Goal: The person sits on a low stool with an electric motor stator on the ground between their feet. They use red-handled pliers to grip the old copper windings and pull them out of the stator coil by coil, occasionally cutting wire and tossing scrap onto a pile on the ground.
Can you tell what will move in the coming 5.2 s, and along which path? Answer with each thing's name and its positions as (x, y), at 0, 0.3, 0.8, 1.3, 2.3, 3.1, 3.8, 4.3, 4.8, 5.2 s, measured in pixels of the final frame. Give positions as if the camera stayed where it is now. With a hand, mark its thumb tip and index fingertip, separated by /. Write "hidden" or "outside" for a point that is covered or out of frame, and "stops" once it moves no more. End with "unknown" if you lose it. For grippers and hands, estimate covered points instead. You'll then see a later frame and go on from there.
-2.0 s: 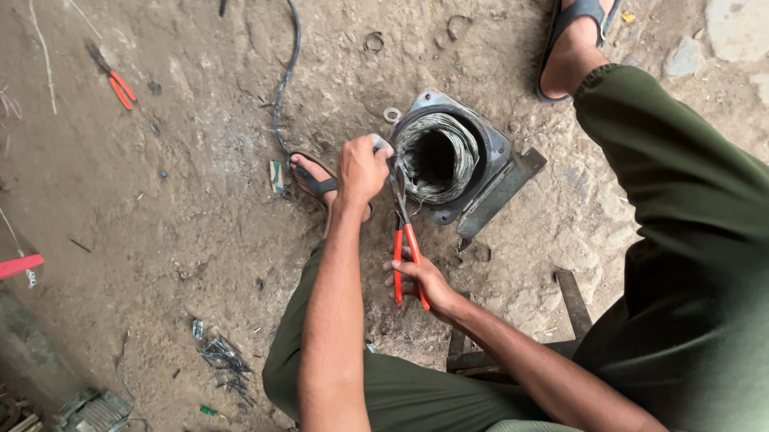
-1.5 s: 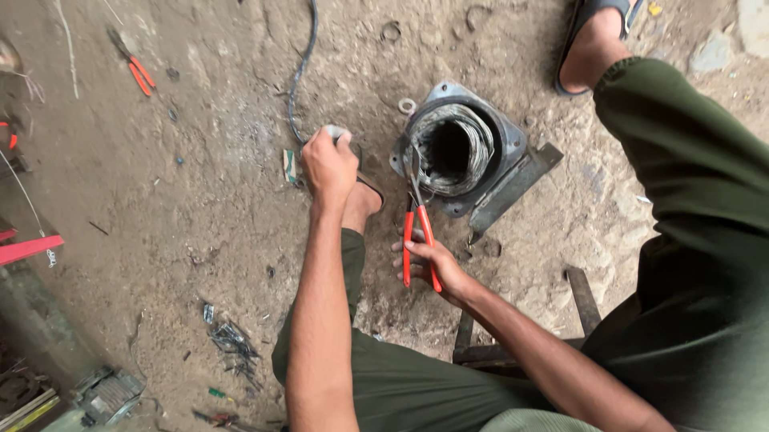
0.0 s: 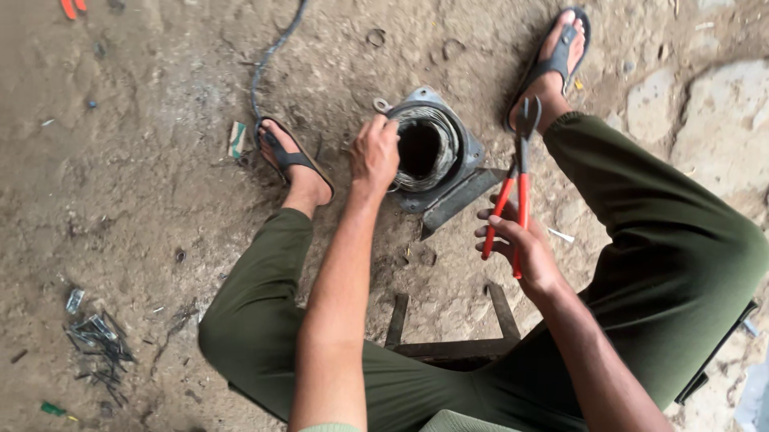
long red-handled cutting pliers: (517, 186) (520, 185) (535, 189) (534, 181) (539, 179) (530, 176) (519, 177) (512, 197) (576, 190) (555, 172)
thin dark slot strip: hidden hidden (356, 70) (349, 95) stops
thin dark slot strip: hidden hidden hidden hidden hidden hidden hidden (329, 86) (336, 92) (342, 97)
left hand: (395, 135)/(394, 129) (399, 131)/(395, 129) (366, 88)/(353, 71) (401, 131)/(407, 123) (399, 130)/(400, 125) (403, 121)/(402, 122) (393, 125)/(394, 124) (351, 124)/(329, 95) (484, 203)/(483, 176) (488, 188)/(474, 172)
right hand: (494, 220)/(495, 197) (498, 220)/(501, 194) (508, 218)/(511, 197) (509, 211)/(503, 190) (512, 207)/(506, 189) (505, 207)/(502, 188) (497, 210)/(495, 191) (488, 227)/(490, 207) (539, 223)/(540, 202) (529, 192)/(530, 175)

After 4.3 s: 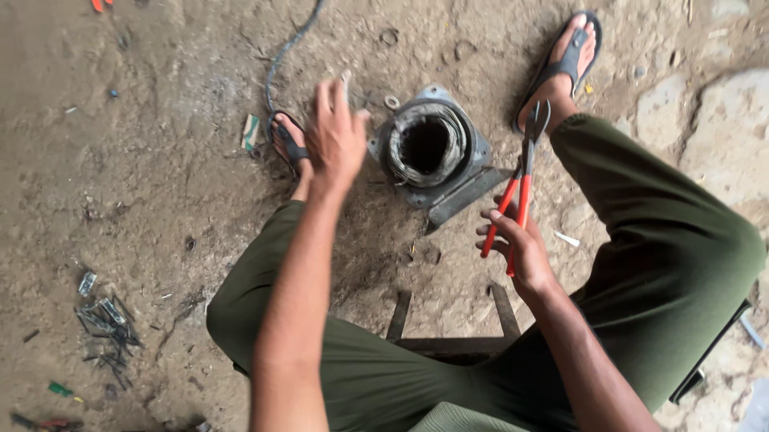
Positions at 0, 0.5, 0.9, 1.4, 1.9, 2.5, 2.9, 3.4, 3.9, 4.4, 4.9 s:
long red-handled cutting pliers: (520, 186) (584, 181) (564, 165) (540, 165) (529, 189) (518, 160) (509, 160) (509, 163) (508, 162) (506, 166) (504, 175)
motor stator in gray metal housing: (430, 146) (430, 146) (428, 137) (418, 138) (417, 179) (437, 154) stops
thin dark slot strip: (345, 82) (352, 89) (358, 95) stops
left hand: (365, 108)/(345, 79) (493, 194)/(493, 168) (497, 180)/(484, 165) (498, 192)/(468, 165) (446, 250)/(431, 242) (479, 225)/(443, 219) (454, 190)/(433, 175) (444, 163)/(401, 120) (455, 167)/(407, 103) (447, 152)/(413, 116) (443, 147)/(420, 123)
right hand: (495, 214)/(499, 197) (546, 213)/(548, 193) (538, 185)/(540, 169) (501, 174)/(513, 157) (484, 207)/(504, 182) (496, 182)/(501, 173) (494, 181)/(491, 172) (485, 190)/(498, 176) (484, 191)/(496, 178) (481, 195)/(495, 182) (481, 202)/(494, 187)

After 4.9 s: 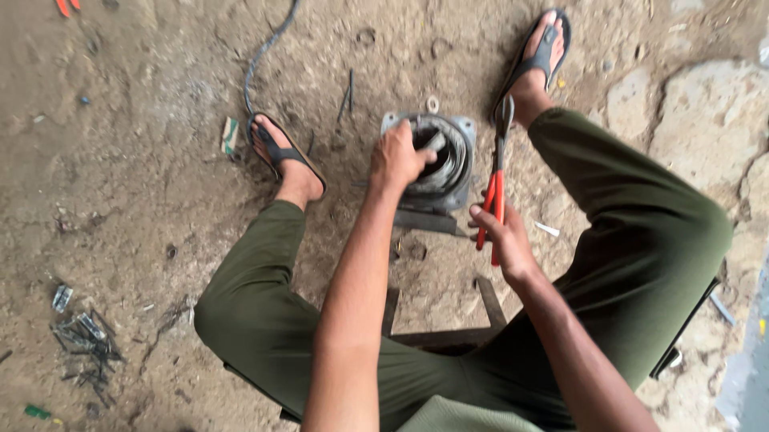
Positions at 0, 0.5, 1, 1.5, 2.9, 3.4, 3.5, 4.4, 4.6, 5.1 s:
long red-handled cutting pliers: (496, 180) (491, 197) (455, 238) (458, 231) (481, 188) (491, 179) (489, 181) (460, 212) (442, 205) (434, 180)
left hand: (433, 154)/(408, 130) (436, 182)/(422, 168) (420, 179)/(413, 180) (404, 171)/(403, 174) (436, 191)/(421, 171) (452, 193)/(439, 176) (449, 203)/(441, 185) (392, 171)/(396, 179) (385, 172)/(389, 178) (384, 182)/(383, 180)
right hand: (474, 208)/(486, 192) (473, 226)/(479, 216) (448, 267)/(457, 251) (450, 262)/(459, 220) (483, 211)/(484, 197) (500, 205)/(493, 187) (495, 205)/(491, 196) (454, 232)/(470, 209) (434, 221)/(456, 204) (424, 187)/(463, 205)

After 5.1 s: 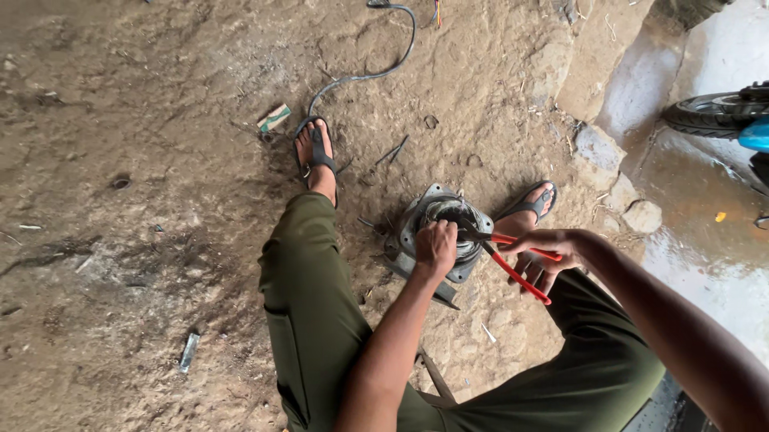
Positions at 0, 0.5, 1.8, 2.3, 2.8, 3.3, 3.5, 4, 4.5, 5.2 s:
long red-handled cutting pliers: (500, 250) (486, 240) (502, 211) (511, 197) (495, 189) (491, 184) (497, 187) (512, 204) stops
left hand: (450, 232)/(450, 231) (445, 224)/(448, 211) (512, 235)/(488, 202) (522, 230)/(519, 197) (504, 221)/(500, 184) (501, 220)/(498, 185) (509, 224)/(503, 191) (523, 233)/(516, 196) (522, 235)/(510, 194) (521, 218)/(522, 183)
right hand: (498, 251)/(507, 279) (482, 232)/(487, 252) (535, 216)/(531, 217) (520, 200)/(532, 167) (498, 171)/(496, 159) (492, 175)/(493, 156) (499, 187)/(504, 158) (529, 178)/(525, 163) (528, 192)/(530, 156) (529, 168)/(524, 164)

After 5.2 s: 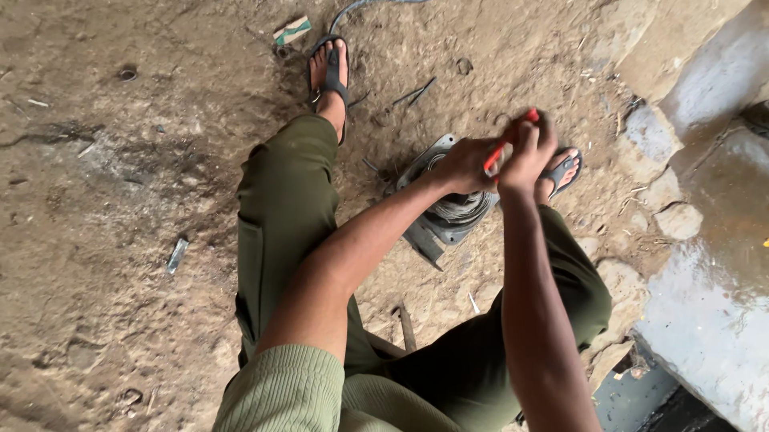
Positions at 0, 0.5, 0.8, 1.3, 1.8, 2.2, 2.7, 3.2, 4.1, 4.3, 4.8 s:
long red-handled cutting pliers: (501, 154) (565, 168) (603, 189) (642, 182) (612, 169) (593, 208) (596, 183) (614, 187) (589, 205) (568, 194) (570, 185)
left hand: (506, 180)/(518, 139) (481, 190)/(495, 159) (463, 190)/(465, 182) (449, 190)/(449, 183) (391, 224)/(421, 209) (437, 242)/(444, 214) (457, 203)/(450, 202) (489, 188)/(490, 191) (460, 213)/(461, 198) (462, 210)/(457, 199) (422, 215)/(425, 200)
right hand: (528, 120)/(524, 115) (624, 141)/(650, 113) (649, 178)/(661, 157) (617, 174)/(667, 136) (594, 168)/(629, 135) (614, 191)/(644, 154) (616, 173)/(653, 131) (640, 177)/(677, 142) (609, 186)/(646, 148) (582, 178)/(614, 143) (587, 163)/(617, 132)

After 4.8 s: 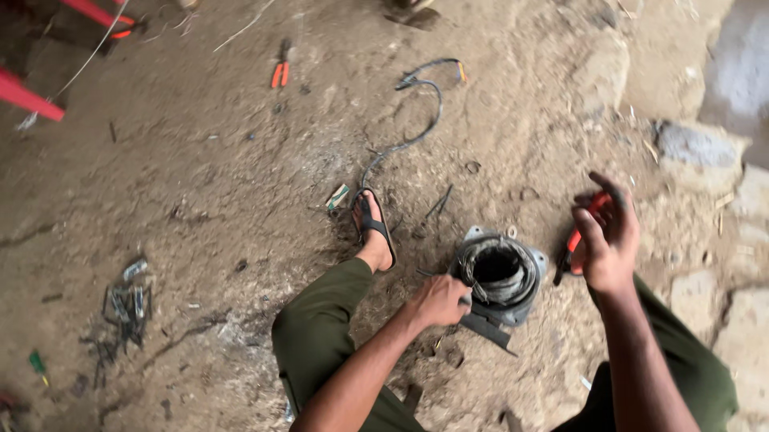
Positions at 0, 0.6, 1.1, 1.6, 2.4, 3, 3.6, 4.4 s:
long red-handled cutting pliers: (578, 238) (570, 248) (561, 241) (563, 264) (499, 226) (507, 236) (497, 256) (507, 256)
left hand: (471, 308)/(470, 293) (495, 296)/(480, 233) (497, 277)/(488, 241) (496, 282)/(489, 253) (502, 218)/(500, 225) (506, 233)/(501, 242) (494, 254)/(505, 244) (534, 277)/(508, 228)
right hand: (580, 214)/(594, 177) (570, 226)/(585, 186) (573, 215)/(583, 182) (582, 233)/(593, 194) (507, 224)/(514, 173) (517, 235)/(523, 186) (503, 286)/(512, 227) (499, 243)/(531, 195)

